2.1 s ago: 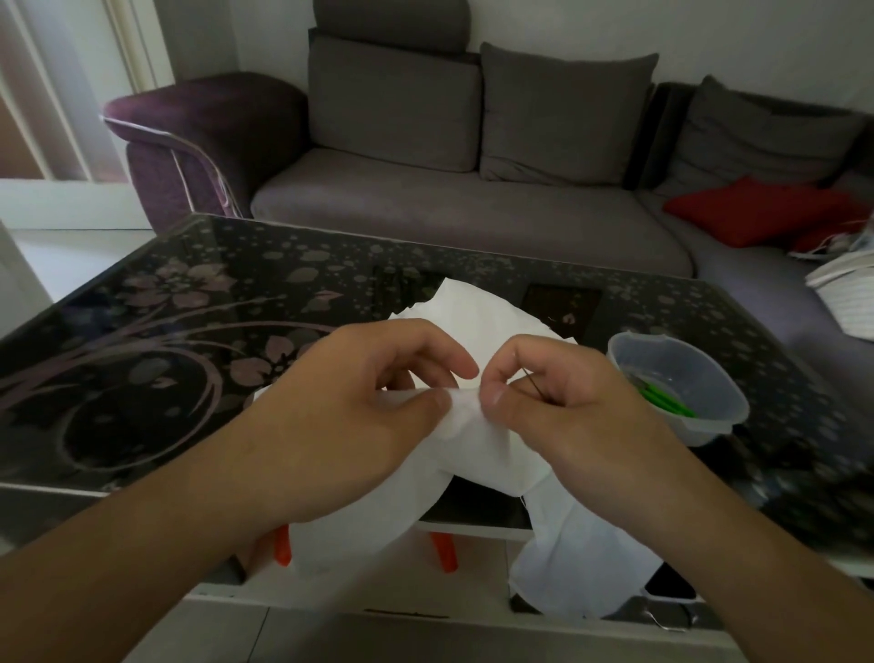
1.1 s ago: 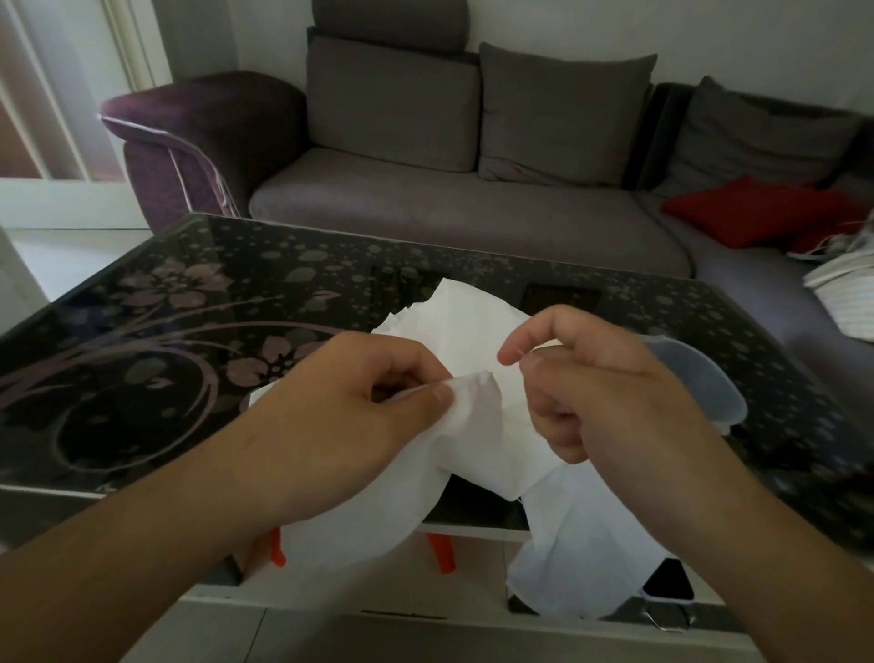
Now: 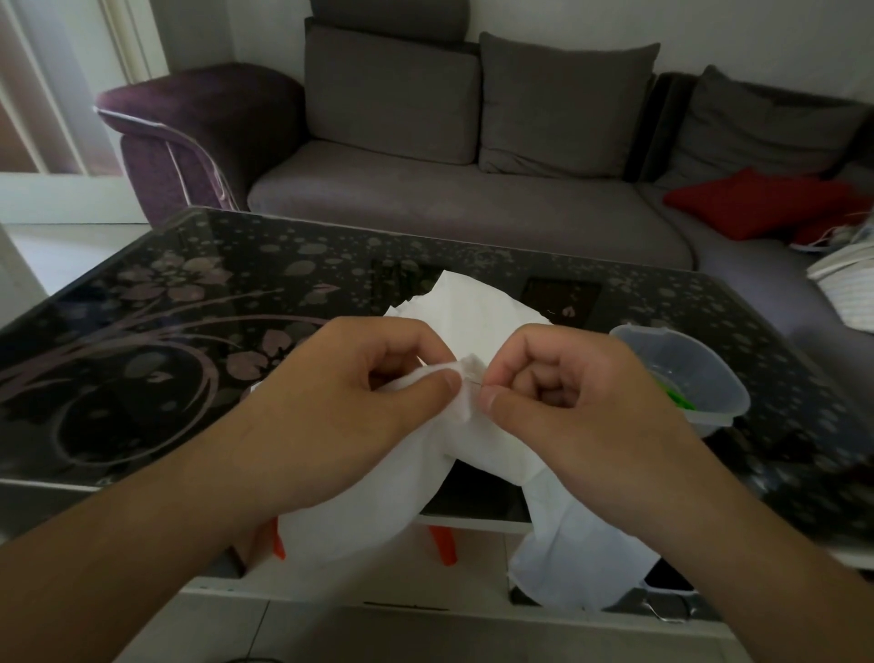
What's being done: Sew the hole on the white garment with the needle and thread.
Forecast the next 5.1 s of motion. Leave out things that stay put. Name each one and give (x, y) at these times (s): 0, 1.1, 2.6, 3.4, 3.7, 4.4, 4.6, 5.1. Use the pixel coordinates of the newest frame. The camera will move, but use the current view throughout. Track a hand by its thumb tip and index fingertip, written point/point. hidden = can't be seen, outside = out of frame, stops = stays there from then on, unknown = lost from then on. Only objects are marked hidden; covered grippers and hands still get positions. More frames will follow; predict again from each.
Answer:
sewing needle with white thread: (477, 384) (481, 393) (489, 396) (490, 393) (492, 393) (487, 389) stops
left hand: (462, 375)/(473, 390) (462, 381)/(476, 402) (459, 384)/(488, 405) (461, 384)/(482, 409) (466, 385)/(483, 406) (461, 383)/(475, 409) (462, 378)/(472, 406) (458, 379)/(468, 407)
right hand: (482, 393)/(485, 404) (481, 396)/(490, 406) (486, 397)/(487, 408) (502, 392)/(495, 404) (500, 393)/(495, 406) (487, 390)/(489, 403) (487, 386)/(491, 399) (499, 396)/(496, 401)

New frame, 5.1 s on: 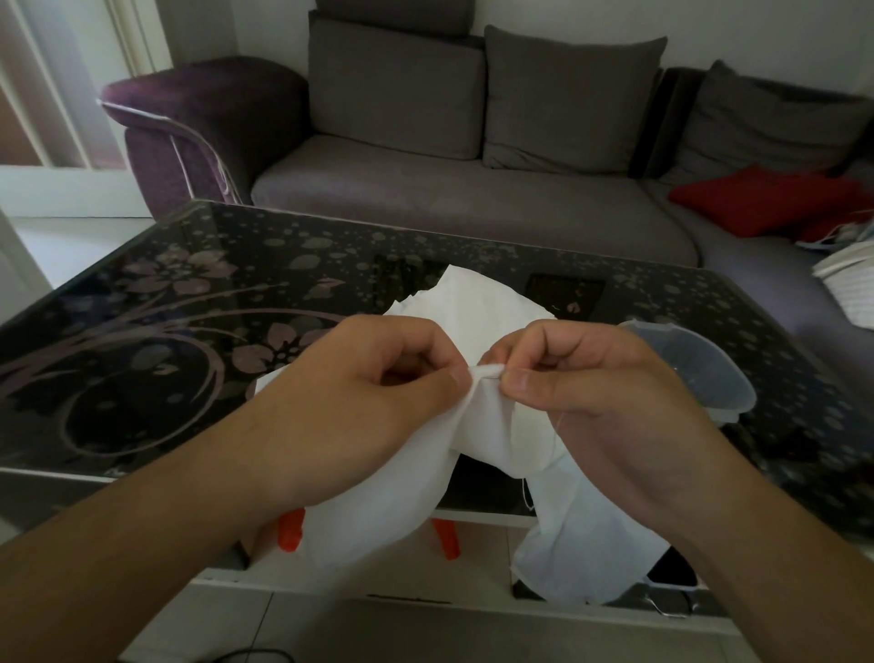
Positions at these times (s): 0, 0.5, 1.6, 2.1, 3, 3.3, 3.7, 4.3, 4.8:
right hand: (508, 388)/(505, 393) (505, 387)/(506, 393) (489, 374)/(500, 392) (494, 377)/(501, 392) (498, 384)/(496, 394) (495, 380)/(499, 396) (484, 375)/(494, 393) (485, 381)/(495, 393) (472, 381)/(484, 397)

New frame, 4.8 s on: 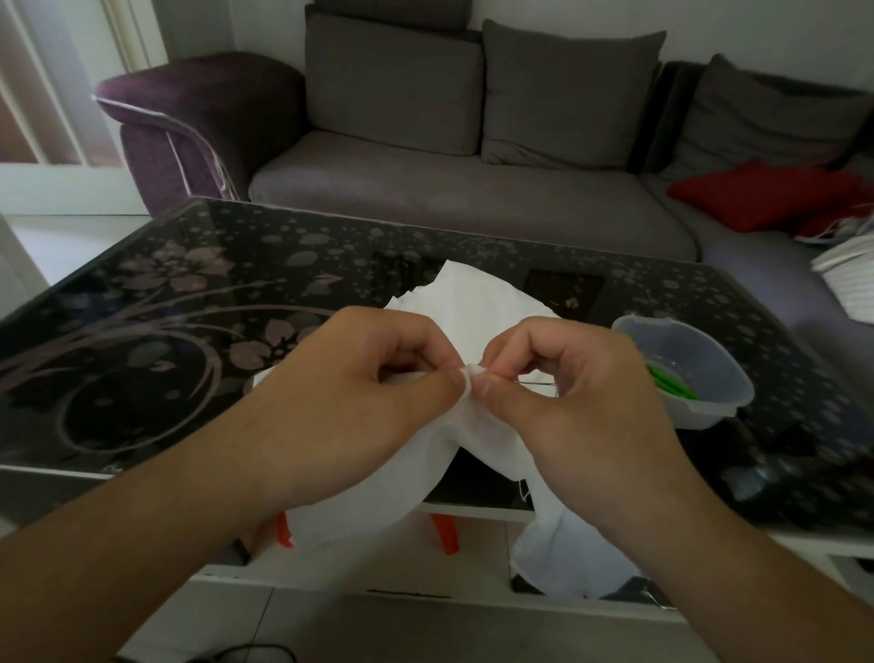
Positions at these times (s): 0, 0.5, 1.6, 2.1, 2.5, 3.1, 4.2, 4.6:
sewing needle with white thread: (505, 381) (487, 372) (487, 376) (486, 377) (485, 379) (487, 382) stops
left hand: (469, 372)/(480, 390) (473, 366)/(484, 385) (469, 376)/(492, 394) (467, 377)/(491, 395) (465, 379)/(492, 395) (468, 379)/(486, 399) (472, 382)/(485, 399) (482, 385)/(494, 402)
right hand: (469, 375)/(482, 391) (486, 384)/(494, 388) (489, 392)/(492, 386) (486, 394)/(489, 387) (486, 396)/(492, 391) (490, 401)/(494, 391) (493, 395)/(480, 390) (503, 392)/(488, 389)

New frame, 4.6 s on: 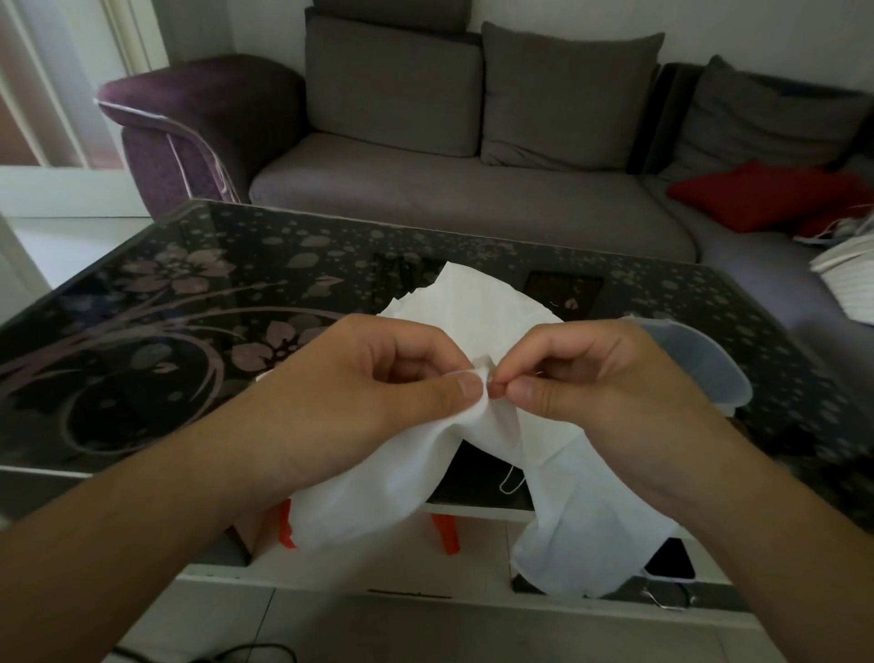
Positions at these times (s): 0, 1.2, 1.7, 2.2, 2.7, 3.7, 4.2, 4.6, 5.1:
white garment: (472, 421) (474, 425) (477, 423) (477, 427) (481, 426) (478, 426) (480, 426) (473, 428) (492, 424)
sewing needle with white thread: (492, 381) (475, 378) (587, 270) (565, 365) (617, 303) (612, 324) (651, 318) (633, 321) (645, 325)
left hand: (480, 385)/(492, 402) (487, 388)/(489, 403) (465, 378)/(469, 408) (461, 372)/(466, 387) (494, 386)/(504, 402) (480, 385)/(490, 404) (479, 388)/(489, 410) (469, 395)/(478, 416) (476, 386)/(486, 408)
right hand: (502, 392)/(487, 389) (482, 378)/(474, 370) (570, 307)/(556, 316) (511, 374)/(510, 379) (561, 310)/(564, 317) (579, 320)/(577, 332) (630, 318)/(625, 331) (613, 321)/(605, 329) (619, 318)/(614, 322)

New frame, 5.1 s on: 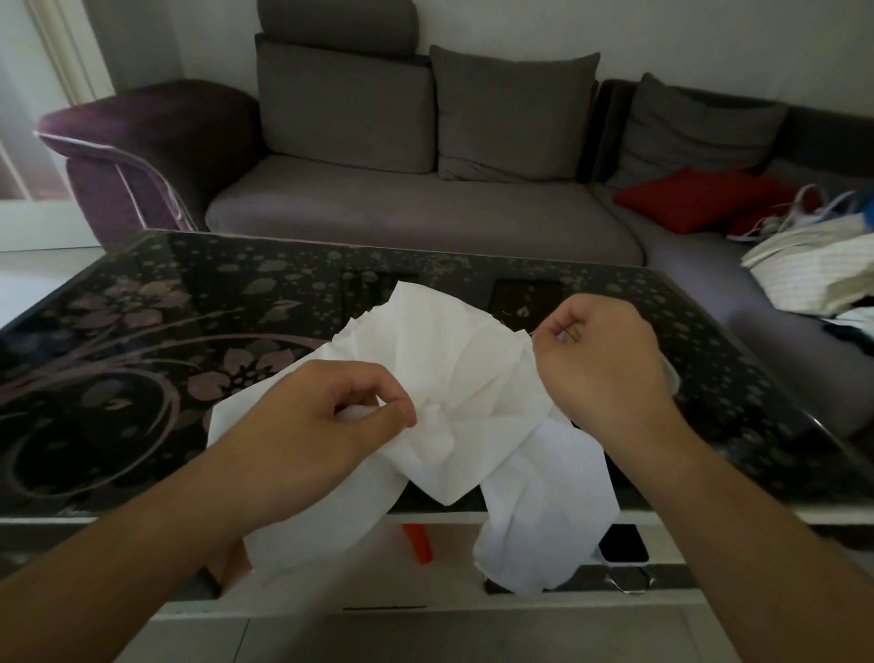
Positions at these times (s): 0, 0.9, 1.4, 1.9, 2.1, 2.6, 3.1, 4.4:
white garment: (426, 436) (417, 443) (406, 430) stops
sewing needle with white thread: (565, 334) (443, 384) (438, 395) (459, 378) (459, 350) (410, 392) stops
left hand: (410, 402)/(421, 421) (395, 413)/(421, 374) (392, 404)/(405, 316) (392, 401)/(400, 415) (391, 393)/(400, 406) (387, 389)/(405, 401) (389, 389)/(407, 401) (399, 398)/(404, 412)
right hand: (544, 329)/(538, 333) (412, 390)/(400, 353) (392, 405)/(380, 381) (411, 396)/(410, 390) (458, 359)/(450, 363) (416, 389)/(404, 398) (416, 389)/(404, 399) (426, 391)/(422, 402)

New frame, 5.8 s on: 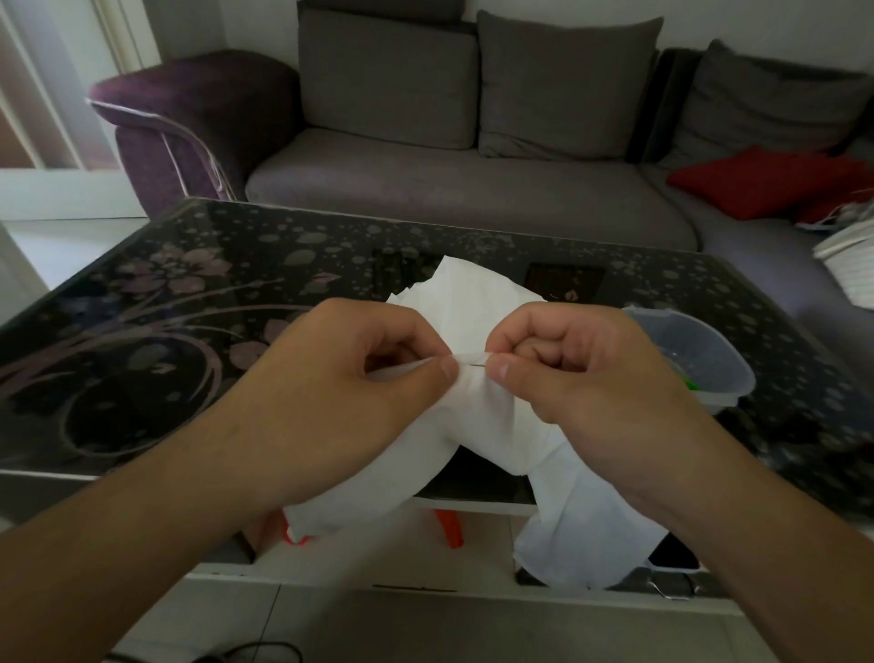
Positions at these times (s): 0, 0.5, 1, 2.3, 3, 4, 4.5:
sewing needle with white thread: (479, 365) (480, 360) (480, 365) (487, 361) (481, 368) (465, 361) (529, 277)
left hand: (459, 364)/(468, 384) (457, 362)/(466, 383) (457, 365)/(470, 387) (456, 364)/(474, 376) (460, 365)/(473, 381) (460, 378)/(468, 404) (446, 373)/(456, 402)
right hand: (485, 357)/(480, 370) (492, 361)/(479, 371) (485, 375)/(472, 379) (519, 363)/(490, 350) (503, 365)/(485, 351) (483, 370)/(481, 360) (538, 319)/(518, 334)

